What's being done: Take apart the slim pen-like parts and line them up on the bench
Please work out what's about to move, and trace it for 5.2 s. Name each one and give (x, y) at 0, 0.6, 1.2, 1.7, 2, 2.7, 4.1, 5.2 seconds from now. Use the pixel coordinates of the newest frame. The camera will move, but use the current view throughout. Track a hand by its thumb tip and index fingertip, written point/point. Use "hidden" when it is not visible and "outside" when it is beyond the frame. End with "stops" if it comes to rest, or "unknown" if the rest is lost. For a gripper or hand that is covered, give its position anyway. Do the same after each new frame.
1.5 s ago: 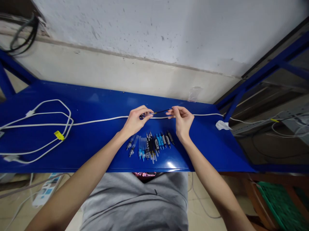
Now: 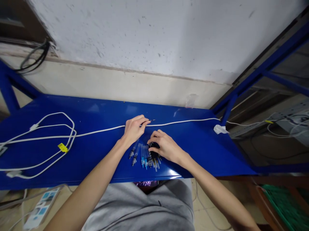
slim dark pen: (144, 123) (145, 123) (145, 123) (147, 125) (149, 126) (152, 128) (150, 125) (154, 124)
left hand: (149, 121)/(150, 122) (151, 121)/(151, 123) (150, 121)/(151, 123) (151, 123)/(152, 126) (152, 124)/(153, 127) (157, 128)/(155, 130) (154, 125)/(155, 126) (153, 124)/(154, 125)
right hand: (148, 150)/(147, 145) (148, 155)/(149, 150) (152, 142)/(150, 141) (158, 120)/(159, 119) (155, 123)/(158, 123) (155, 124)/(160, 135) (168, 127)/(169, 129) (159, 121)/(158, 121)

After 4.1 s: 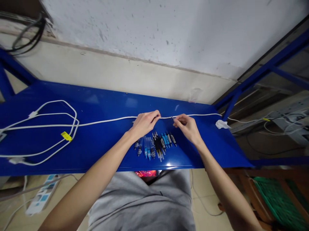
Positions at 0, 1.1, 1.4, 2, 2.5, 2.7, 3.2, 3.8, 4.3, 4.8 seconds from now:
slim dark pen: (155, 117) (159, 116) (160, 119) (162, 118) (160, 118) (161, 117) (162, 118) (164, 115) (171, 122) (167, 137)
left hand: (160, 117)/(160, 119) (159, 117)/(158, 118) (160, 122)/(166, 112) (160, 118)/(158, 118) (161, 120)/(160, 119) (162, 119)/(161, 119) (159, 119)/(160, 118) (160, 120)/(163, 113) (162, 121)/(162, 118) (162, 121)/(163, 116)
right hand: (173, 120)/(174, 122) (164, 114)/(163, 113) (159, 119)/(158, 119) (165, 114)/(163, 121) (164, 116)/(162, 121) (164, 116)/(162, 119) (164, 116)/(164, 120) (175, 107)/(175, 109) (173, 106)/(172, 114) (163, 117)/(167, 118)

